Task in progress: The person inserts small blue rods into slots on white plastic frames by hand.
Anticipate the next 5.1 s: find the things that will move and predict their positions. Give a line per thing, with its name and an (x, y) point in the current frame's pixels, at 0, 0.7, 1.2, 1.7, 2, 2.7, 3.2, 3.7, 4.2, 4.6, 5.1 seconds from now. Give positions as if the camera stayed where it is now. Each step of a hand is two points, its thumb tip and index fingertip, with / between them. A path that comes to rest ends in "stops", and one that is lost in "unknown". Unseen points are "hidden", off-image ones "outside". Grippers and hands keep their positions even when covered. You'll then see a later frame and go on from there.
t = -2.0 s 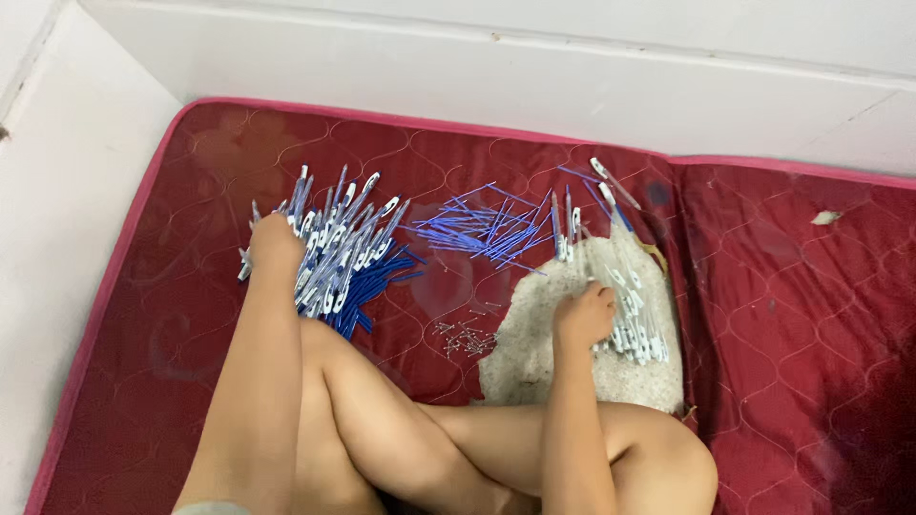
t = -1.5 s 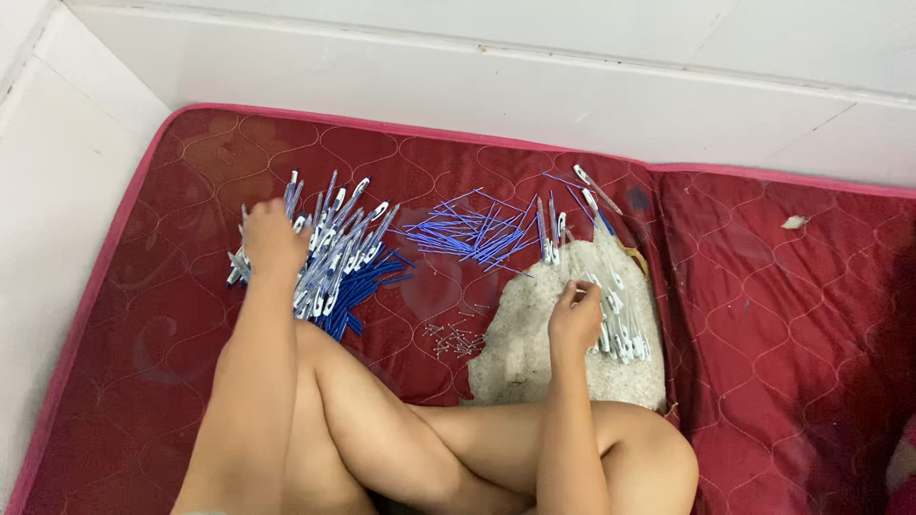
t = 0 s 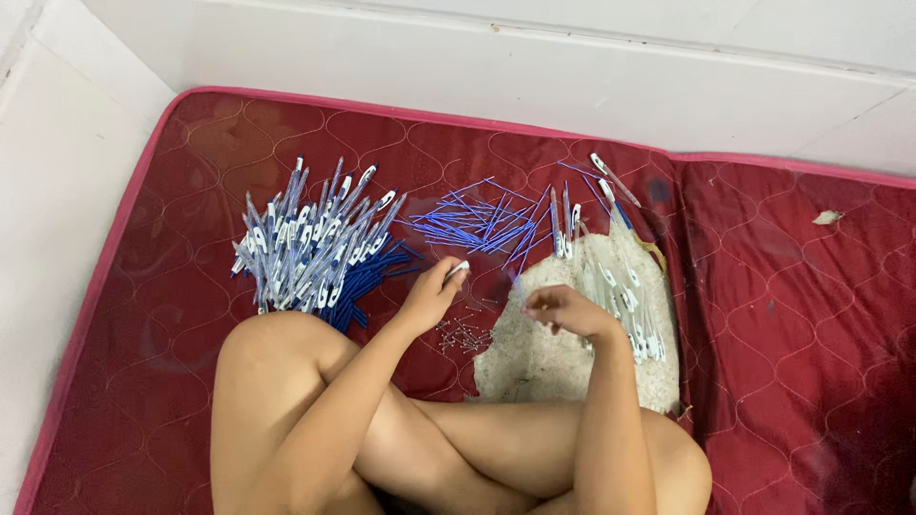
clear pen barrel with white clip: (454, 273) (462, 283) (459, 291) (449, 280) (450, 282) (465, 292) (462, 298) (462, 298) (465, 298) (465, 300) (447, 311)
thin blue refill rod: (520, 290) (499, 264) (491, 267) (471, 255) (474, 258) (501, 268) (496, 273) (496, 275) (515, 279) (506, 265) (484, 274)
left hand: (464, 273)/(467, 273) (479, 280)/(486, 268) (479, 273)/(483, 283) (463, 262)/(468, 266) (462, 269)/(470, 274) (479, 284)/(486, 283) (481, 278)/(487, 271) (479, 276)/(488, 272) (478, 276)/(486, 275) (482, 282)/(490, 280) (477, 272)/(488, 278)
right hand: (529, 316)/(527, 313) (494, 265)/(497, 260) (473, 280)/(470, 265) (490, 306)/(490, 294) (491, 271)/(490, 266) (502, 262)/(502, 260) (488, 268)/(489, 266) (484, 268)/(486, 267) (522, 263)/(515, 231) (523, 255)/(518, 237) (489, 272)/(475, 249)

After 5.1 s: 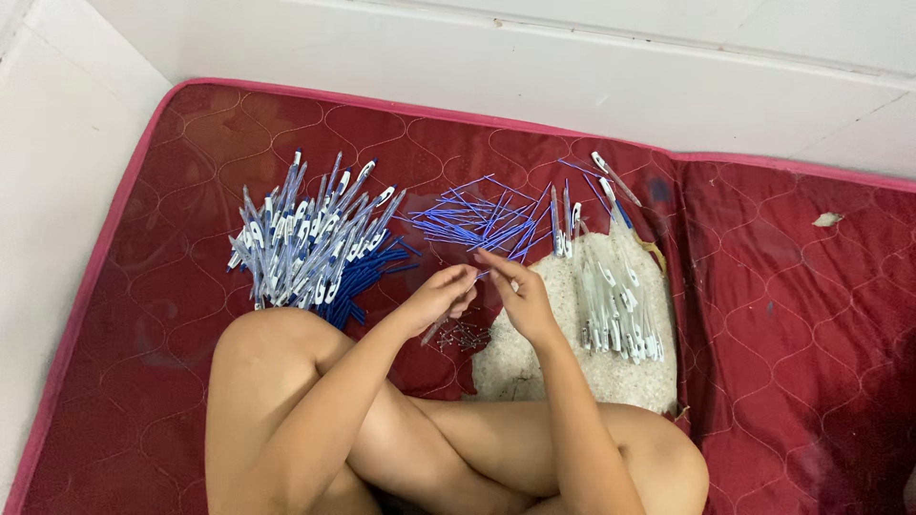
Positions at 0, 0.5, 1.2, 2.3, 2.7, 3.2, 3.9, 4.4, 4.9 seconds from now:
clear pen barrel with white clip: (447, 310) (444, 313) (419, 290) (457, 291) (457, 285) (455, 284) (460, 293) (459, 280) (455, 287)
thin blue refill rod: (484, 273) (482, 275) hidden (503, 288) (502, 281) (497, 278) hidden hidden hidden
dark blue plastic tube: hidden hidden hidden (540, 276) (538, 275) (534, 272) (498, 282) (494, 277) hidden
left hand: (477, 272)/(488, 278) (477, 267)/(492, 281) (428, 238)/(445, 244) (487, 292)/(488, 293) (483, 286)/(485, 290) (482, 281)/(484, 287) (484, 295)/(495, 276) (483, 285)/(484, 273) (480, 293)/(472, 273)
right hand: (489, 272)/(476, 249) (493, 266)/(477, 246) (480, 256)/(488, 221) (538, 279)/(531, 273) (530, 277)/(528, 270) (522, 274)/(521, 267) (509, 274)/(512, 256) (500, 276)/(501, 266) (491, 283)/(490, 276)

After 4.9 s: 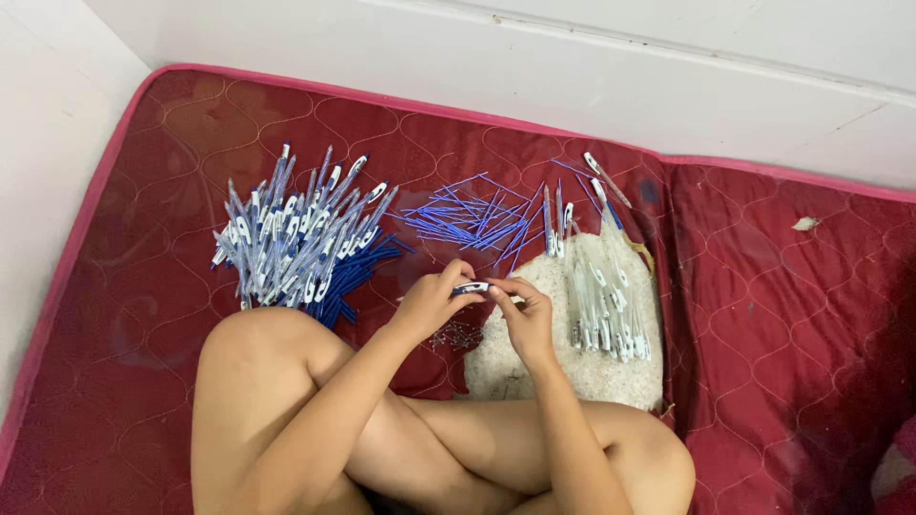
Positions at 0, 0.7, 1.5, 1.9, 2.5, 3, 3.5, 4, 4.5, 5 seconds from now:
clear pen barrel with white clip: (452, 292) (452, 293) (453, 289) (453, 292) (453, 292) (455, 283) (273, 214) hidden hidden hidden
clear pen barrel with white clip: hidden hidden hidden hidden hidden hidden (595, 292) (563, 286) (458, 295) (458, 284)
left hand: (478, 298)/(470, 278) (476, 300)/(471, 280) (479, 297)/(469, 282) (478, 302)/(469, 286) (474, 300)/(469, 287) (479, 299)/(473, 277) (289, 231)/(282, 226) (338, 221)/(310, 197) (486, 309)/(476, 280) (471, 292)/(469, 288)
right hand: (489, 288)/(488, 280) (491, 287)/(486, 304) (502, 280)/(493, 296) (495, 293)/(491, 291) (493, 287)/(491, 314) (503, 280)/(494, 304) (580, 313)/(591, 309) (555, 287)/(546, 283) (496, 296)/(490, 306) (486, 293)/(487, 291)

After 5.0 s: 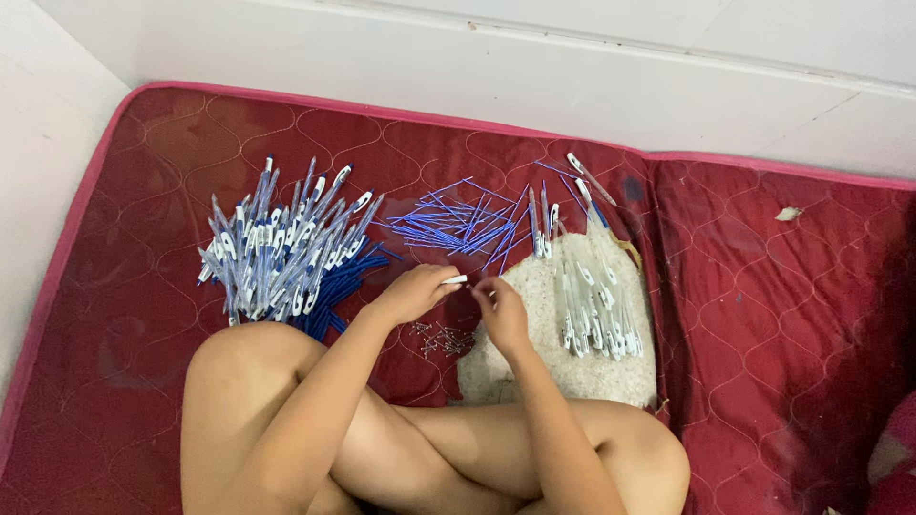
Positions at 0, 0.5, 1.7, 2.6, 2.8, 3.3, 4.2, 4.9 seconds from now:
clear pen barrel with white clip: (445, 282) (447, 283) (446, 263) (449, 276) (452, 282) (432, 244) (390, 231) (454, 355)
thin blue refill rod: hidden hidden (518, 245) (498, 267) (492, 272) (456, 240) hidden (480, 341)
left hand: (458, 289)/(456, 286) (458, 291)/(460, 285) (467, 266)/(471, 257) (471, 281)/(476, 272) (472, 288)/(478, 282) (448, 237)/(456, 233) (406, 218)/(412, 214) (472, 351)/(475, 343)
right hand: (474, 290)/(475, 288) (477, 286)/(476, 285) (538, 260)/(535, 253) (535, 254)/(526, 258) (515, 257)/(506, 260) (464, 244)/(463, 230) (444, 269)/(443, 263) (506, 332)/(500, 331)

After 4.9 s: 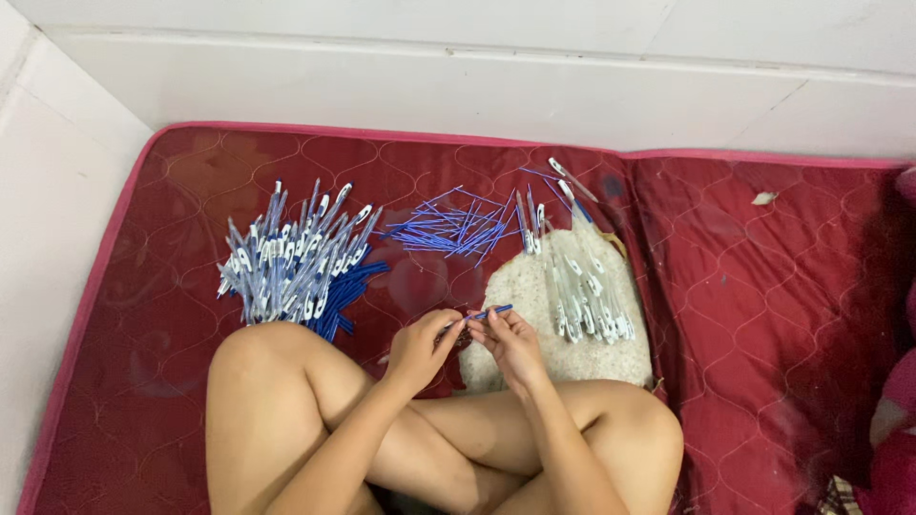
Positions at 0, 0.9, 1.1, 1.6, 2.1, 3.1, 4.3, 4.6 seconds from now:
dark blue plastic tube: (494, 312) (487, 309) (487, 310) (474, 317) hidden hidden hidden hidden
left hand: (460, 325)/(463, 319) (461, 324)/(464, 321) (461, 325)/(464, 320) (463, 334)/(466, 319) (467, 332)/(464, 320) (472, 352)/(464, 339) (461, 334)/(462, 332) (461, 334)/(463, 332)
right hand: (492, 310)/(486, 311) (482, 314)/(483, 303) (479, 313)/(482, 306) (488, 308)/(480, 299) (473, 315)/(472, 315) (476, 314)/(485, 344) (475, 319)/(468, 324) (475, 319)/(471, 338)

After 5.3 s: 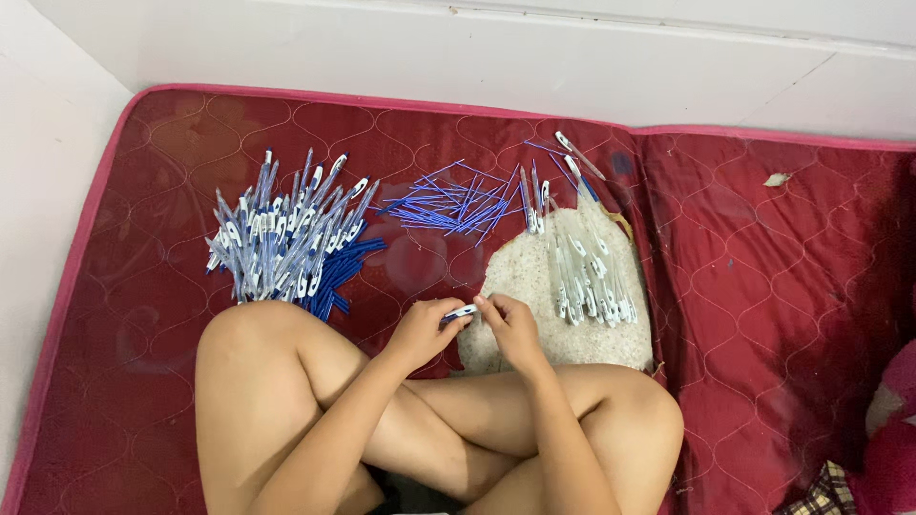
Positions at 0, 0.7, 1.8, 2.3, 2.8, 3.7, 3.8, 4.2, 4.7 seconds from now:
clear pen barrel with white clip: (452, 315) (450, 312) (262, 209) hidden hidden hidden hidden hidden hidden
clear pen barrel with white clip: hidden hidden (570, 266) (569, 267) (445, 273) (434, 276) (435, 276) (436, 270) (424, 257)
left hand: (467, 318)/(469, 314) (463, 315)/(464, 312) (285, 223)/(268, 213) (303, 198)/(279, 186) (446, 281)/(444, 268) (431, 279)/(436, 272) (432, 280)/(437, 273) (437, 271)/(440, 263) (427, 263)/(426, 250)
right hand: (478, 295)/(485, 325) (475, 299)/(470, 300) (555, 288)/(567, 285) (560, 277)/(570, 280) (453, 269)/(450, 271) (454, 273)/(454, 274) (453, 274)/(452, 272) (456, 266)/(450, 251) (471, 247)/(464, 243)

